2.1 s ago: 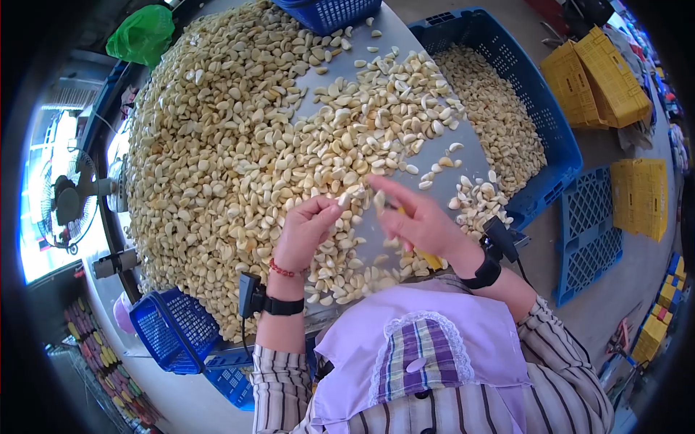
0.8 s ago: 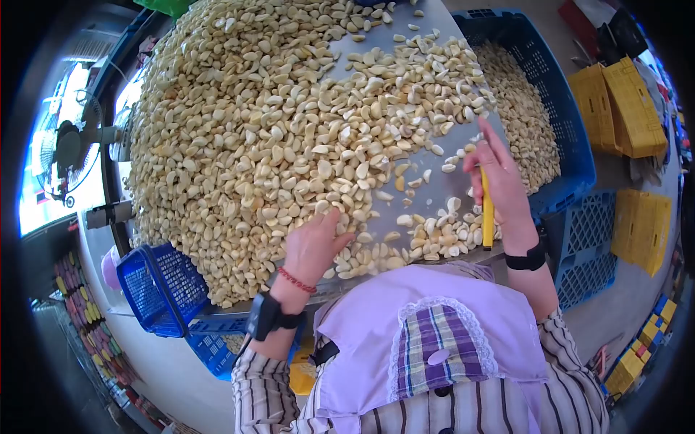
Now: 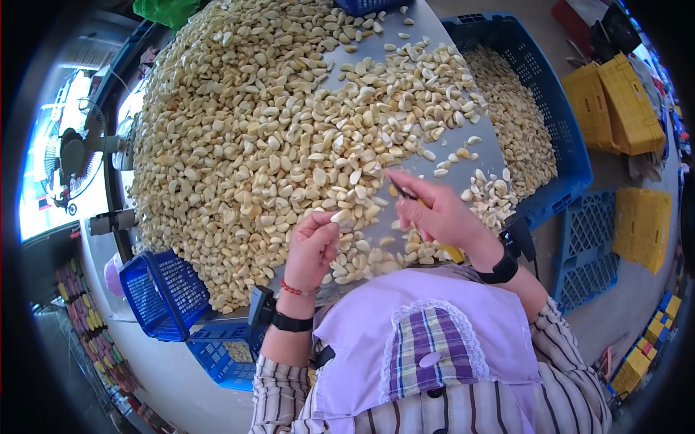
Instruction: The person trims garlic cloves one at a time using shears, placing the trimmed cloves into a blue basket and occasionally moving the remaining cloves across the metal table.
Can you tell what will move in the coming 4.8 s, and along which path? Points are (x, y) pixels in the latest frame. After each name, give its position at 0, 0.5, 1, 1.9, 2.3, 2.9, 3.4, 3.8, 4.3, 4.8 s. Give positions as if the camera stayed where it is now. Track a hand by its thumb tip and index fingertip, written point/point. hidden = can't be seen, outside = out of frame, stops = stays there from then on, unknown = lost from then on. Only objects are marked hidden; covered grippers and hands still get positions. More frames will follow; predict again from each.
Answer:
yellow-handled knife: (430, 221) (390, 228) (383, 228) (444, 192) (434, 207) (418, 219) (412, 221) (409, 222) (366, 243) (380, 233)
left hand: (336, 226)/(340, 219) (347, 233)/(343, 227) (338, 225)/(339, 224) (363, 256)/(362, 249) (347, 249)/(346, 241) (291, 227)/(298, 229) (356, 267)/(354, 265) (354, 253)/(355, 255) (332, 247)/(329, 241) (259, 226)/(256, 220)
right hand: (398, 205)/(388, 174) (360, 237)/(342, 197) (358, 240)/(341, 188) (431, 145)/(410, 136) (415, 166)/(398, 158) (391, 179)/(378, 169) (384, 186)/(372, 174) (382, 203)/(373, 183) (343, 261)/(322, 214) (343, 219)/(329, 197)

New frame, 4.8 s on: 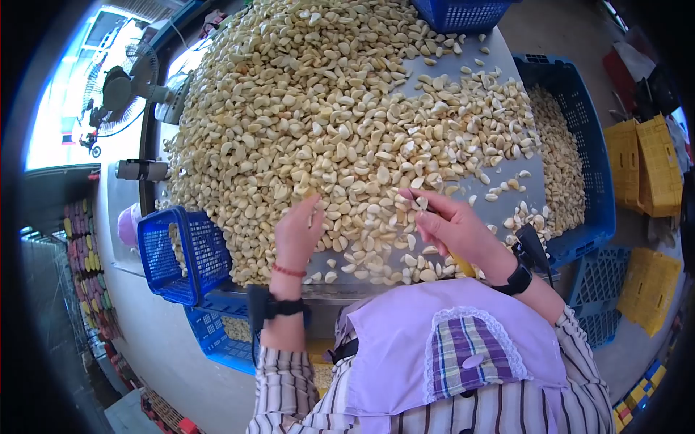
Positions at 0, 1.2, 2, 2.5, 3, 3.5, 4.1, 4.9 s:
yellow-handled knife: (445, 239) (437, 236) (413, 255) (443, 232) (433, 244) (431, 240) (433, 241) (405, 254)
handful of garlic cloves: hidden hidden (346, 243) (168, 260) hidden hidden hidden hidden
left hand: (318, 208)/(314, 201) (340, 223)/(332, 216) (364, 237)/(362, 242) (160, 258)/(161, 252) (296, 210)/(280, 215) (309, 232)/(305, 226) (328, 252)/(327, 235) (363, 258)/(361, 243)
right hand: (417, 218)/(403, 195) (413, 217)/(402, 192) (390, 267)/(376, 214) (426, 202)/(410, 191) (410, 211)/(407, 225) (405, 211)/(405, 225) (411, 210)/(406, 221) (383, 267)/(371, 225)

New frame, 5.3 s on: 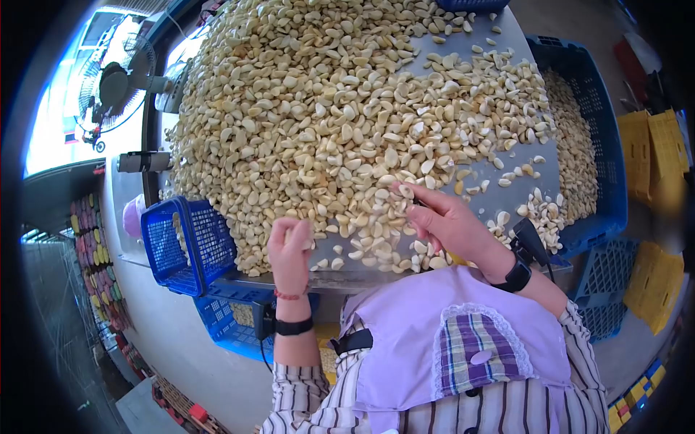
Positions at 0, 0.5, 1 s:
yellow-handled knife: (439, 232) (425, 229) (423, 233)
garlic clove: hidden (344, 220) (325, 260)
left hand: (303, 224)/(302, 221) (343, 228)/(339, 227) (330, 264)/(332, 255)
right hand: (411, 213)/(399, 186) (399, 240)/(387, 201) (398, 247)/(375, 217)

